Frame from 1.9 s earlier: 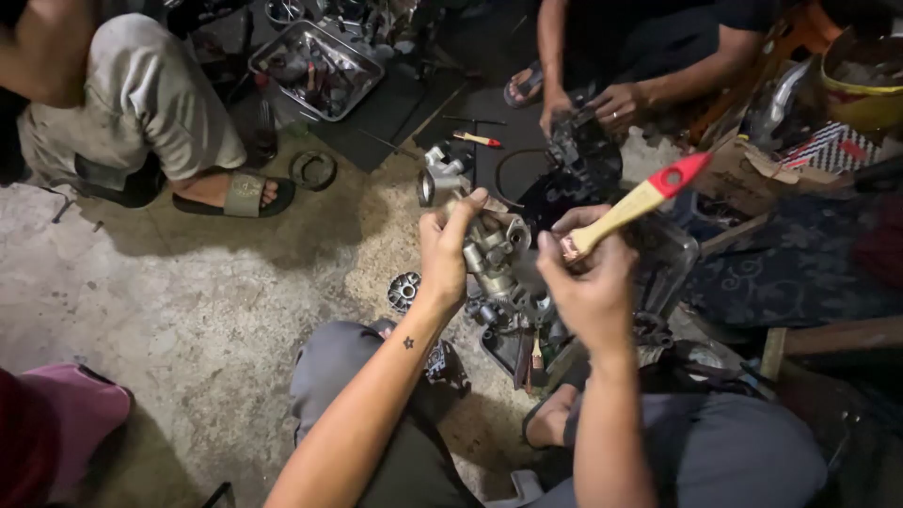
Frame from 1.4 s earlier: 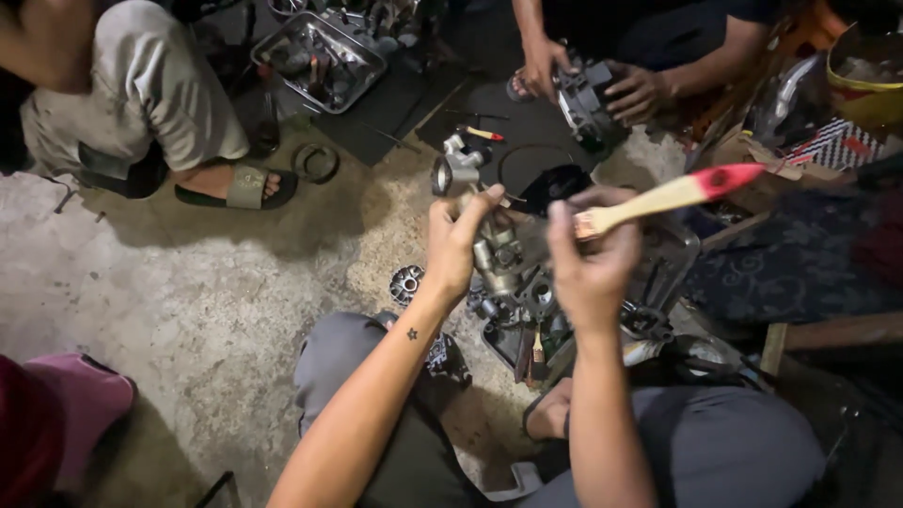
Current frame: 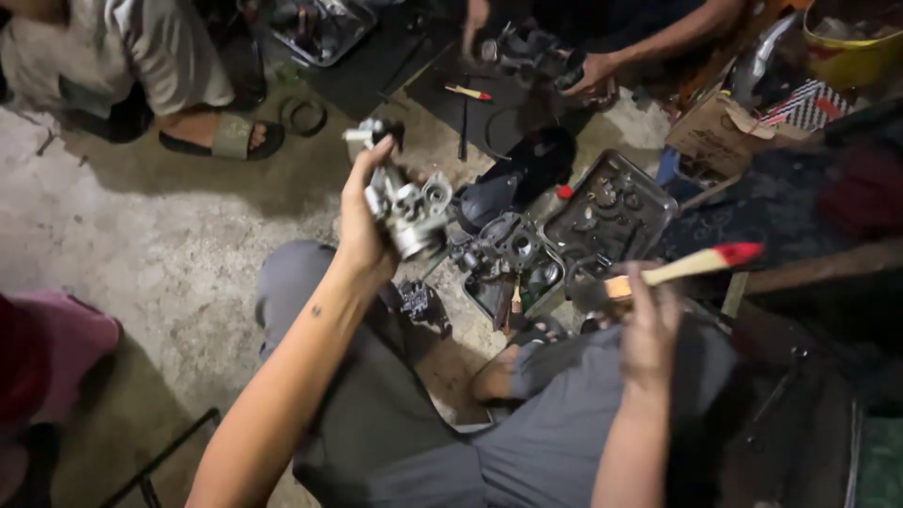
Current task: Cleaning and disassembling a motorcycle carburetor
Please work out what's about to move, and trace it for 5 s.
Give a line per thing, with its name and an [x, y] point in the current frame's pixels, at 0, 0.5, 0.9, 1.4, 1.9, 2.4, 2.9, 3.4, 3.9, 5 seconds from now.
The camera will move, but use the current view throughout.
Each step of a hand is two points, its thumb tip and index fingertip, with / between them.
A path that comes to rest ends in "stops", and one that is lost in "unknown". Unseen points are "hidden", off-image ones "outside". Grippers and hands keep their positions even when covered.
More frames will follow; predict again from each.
silver metal carburetor body: [402, 200] [388, 349] [397, 335] [404, 280] [377, 222] [362, 221] [379, 230] [384, 240] [416, 245] [383, 240]
paintbrush with red-tipped cream handle: [669, 271] [562, 270] [540, 238] [530, 208] [407, 188] [261, 117] [402, 118] [393, 131] [261, 59] [222, 15]
left hand: [382, 136]/[400, 166] [351, 303]/[384, 298] [352, 302]/[388, 297] [370, 238]/[399, 248] [342, 187]/[375, 208] [343, 194]/[375, 216] [362, 201]/[377, 224] [376, 214]/[394, 233] [399, 244]/[395, 218] [354, 200]/[387, 224]
right hand: [635, 265]/[627, 271] [542, 267]/[529, 273] [522, 259]/[503, 264] [530, 273]/[510, 287] [490, 288]/[495, 286] [424, 235]/[439, 224] [480, 211]/[493, 202] [486, 226]/[496, 219] [432, 236]/[438, 231] [464, 269]/[466, 268]

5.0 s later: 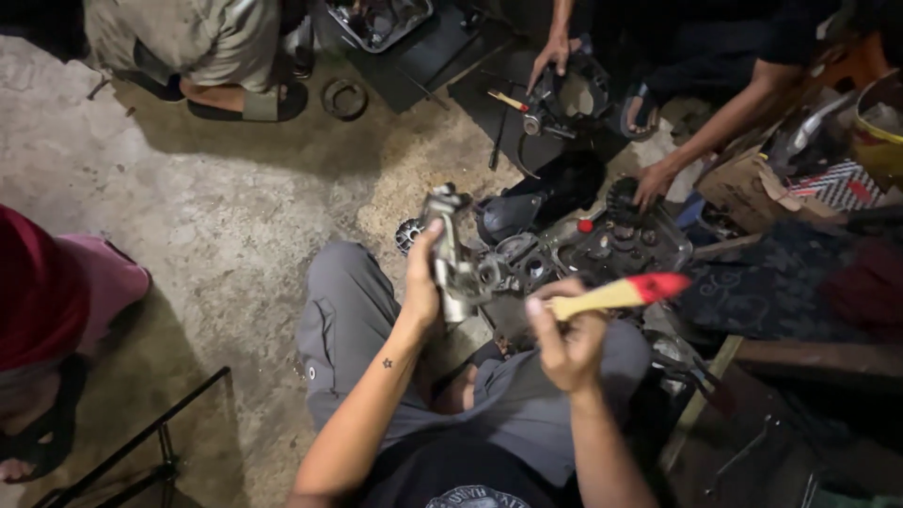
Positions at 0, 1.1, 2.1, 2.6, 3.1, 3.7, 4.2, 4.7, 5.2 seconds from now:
silver metal carburetor body: [453, 261] [457, 255] [458, 250] [454, 263] [420, 319] [416, 333] [392, 326] [388, 326] [381, 326]
paintbrush with red-tipped cream handle: [593, 299] [563, 329] [535, 304] [544, 301] [490, 287] [478, 283] stops
small worn wooden paintbrush: hidden hidden hidden hidden [518, 315] [518, 315] [520, 315] [506, 311] [493, 320]
dark brown-handled brush: hidden hidden hidden hidden hidden [502, 313] [504, 314] [490, 298] [488, 293]
left hand: [433, 222]/[456, 244] [428, 237]/[466, 241] [440, 246]/[450, 246] [431, 241]/[436, 246] [405, 287]/[420, 295] [395, 304]/[407, 309] [377, 311]/[399, 308] [371, 317]/[389, 311] [361, 316]/[370, 313]
right hand: [530, 304]/[530, 302] [517, 290]/[522, 285] [495, 280]/[497, 277] [488, 306]/[491, 307] [458, 310]/[465, 319] [469, 338]/[477, 335] [493, 323]/[513, 324] [477, 313]/[487, 311] [491, 332]/[496, 332]

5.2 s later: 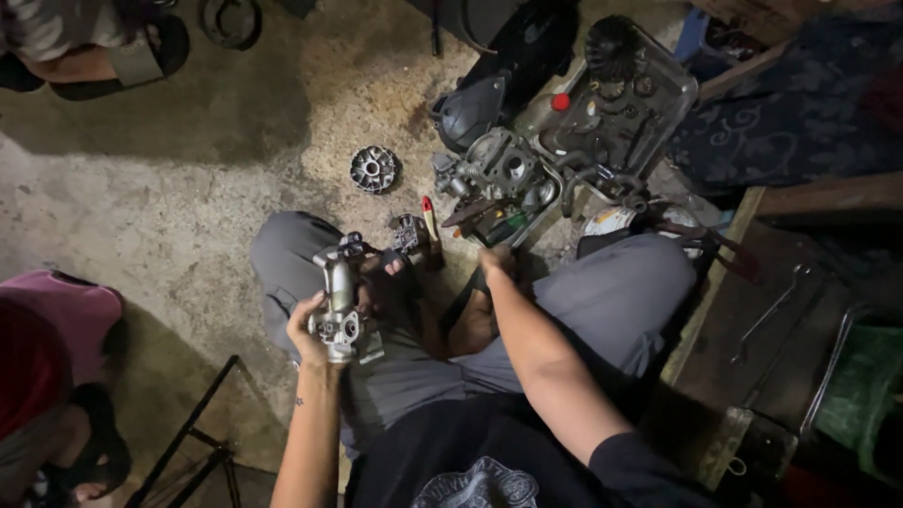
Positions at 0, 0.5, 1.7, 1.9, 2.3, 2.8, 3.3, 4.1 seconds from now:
silver metal carburetor body: [340, 303] [356, 310] [363, 301] [364, 299] [343, 297] [332, 289] [328, 314] [398, 305]
small worn wooden paintbrush: [484, 240] hidden hidden hidden [503, 212] stops
dark brown-handled brush: [468, 213] [468, 213] [503, 215] [503, 212] [486, 215] stops
left hand: [313, 301]/[325, 293] [333, 307]/[347, 296] [345, 297]/[367, 273] [340, 298]/[365, 275] [315, 297]/[339, 281] [304, 289]/[314, 278] [302, 309]/[342, 301] [388, 273]/[396, 255]
right hand: [486, 251]/[492, 248] [524, 182]/[508, 193] [496, 226]/[509, 228] [482, 224]/[490, 226] [536, 187]/[534, 184] [755, 277]/[748, 258] [701, 263]/[692, 247] [664, 247]/[662, 229]

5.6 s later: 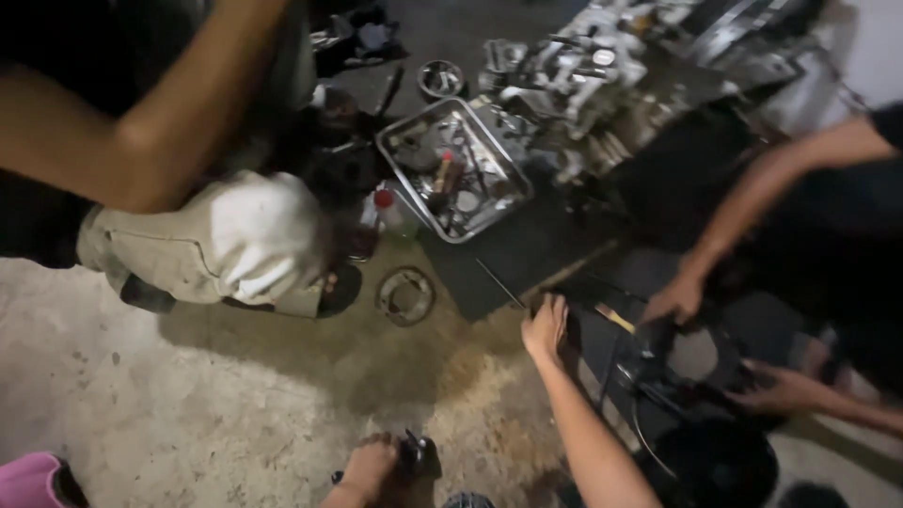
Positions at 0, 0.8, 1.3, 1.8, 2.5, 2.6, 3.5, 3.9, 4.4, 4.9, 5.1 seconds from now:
silver metal carburetor body: [406, 457] hidden hidden hidden [398, 410] [398, 410] [391, 442] outside outside outside outside
small metal wrench: hidden hidden hidden hidden [459, 266] [445, 290] [571, 425] [639, 498] outside outside outside
left hand: [393, 449]/[392, 442] [532, 125]/[532, 116] [525, 154]/[528, 151] [512, 157]/[511, 154] [455, 276]/[452, 264] [442, 293]/[434, 292] [387, 443]/[378, 422] [409, 468]/[419, 430] outside outside outside
right hand: [530, 310]/[543, 296] [483, 268]/[500, 256] unknown

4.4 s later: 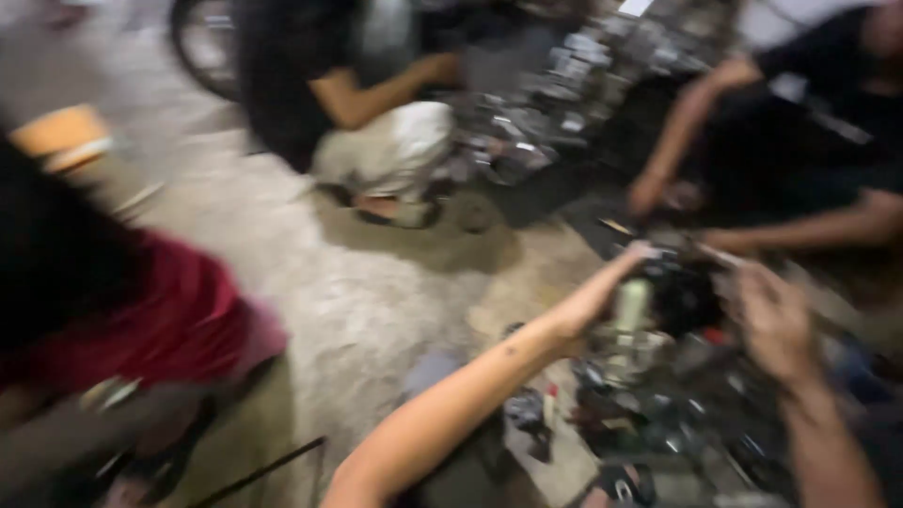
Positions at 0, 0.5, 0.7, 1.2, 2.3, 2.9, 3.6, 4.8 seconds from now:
silver metal carburetor body: [638, 310] [658, 319] [655, 320] [662, 336] [568, 383] [639, 316] [672, 306] [675, 346]
small metal wrench: [722, 258] [721, 318] [699, 326] [751, 333] [645, 380] [683, 327] [691, 325] [747, 351]
left hand: [632, 255]/[662, 274] [630, 270]/[665, 315] [639, 279]/[651, 280] [661, 291]/[680, 327] [593, 385]/[587, 380] [643, 317]/[633, 281] [674, 312]/[660, 274] [683, 350]/[679, 336]
right hand: [740, 283]/[721, 272] [715, 328]/[711, 293] [691, 334]/[690, 312] [747, 337]/[749, 330] [657, 377]/[644, 375] [677, 338]/[675, 335] [682, 335]/[684, 344] [739, 345]/[746, 352]

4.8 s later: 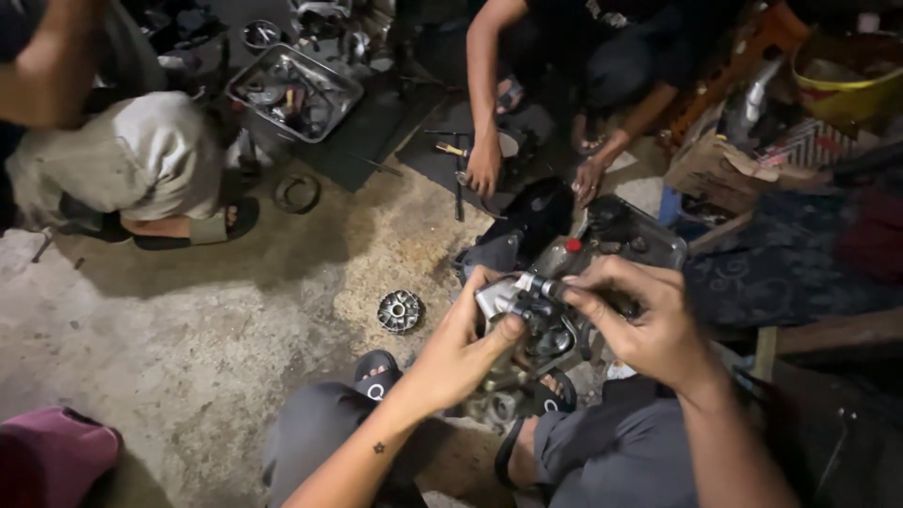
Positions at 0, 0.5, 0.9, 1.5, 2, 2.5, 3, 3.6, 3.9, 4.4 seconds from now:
silver metal carburetor body: [505, 332] [463, 343] [463, 307] [484, 297] [495, 304] stops
small metal wrench: [576, 292] [527, 305] [537, 295] [553, 278] [566, 277] [578, 274] [575, 274] [583, 266] stops
left hand: [520, 320]/[518, 294] [505, 338]/[462, 291] [487, 313]/[459, 270] [505, 316]/[485, 251] [507, 324]/[493, 254] [515, 325]/[498, 255] [514, 327]/[498, 254] [508, 326]/[498, 258] stops
right hand: [568, 289]/[576, 293] [558, 304]/[539, 298] [526, 317]/[523, 310] [521, 291]/[521, 285] [531, 298]/[530, 289] [531, 302]/[535, 284] [534, 300]/[535, 287] [532, 294]/[535, 278] [534, 303]/[538, 286] [536, 307]/[539, 286]

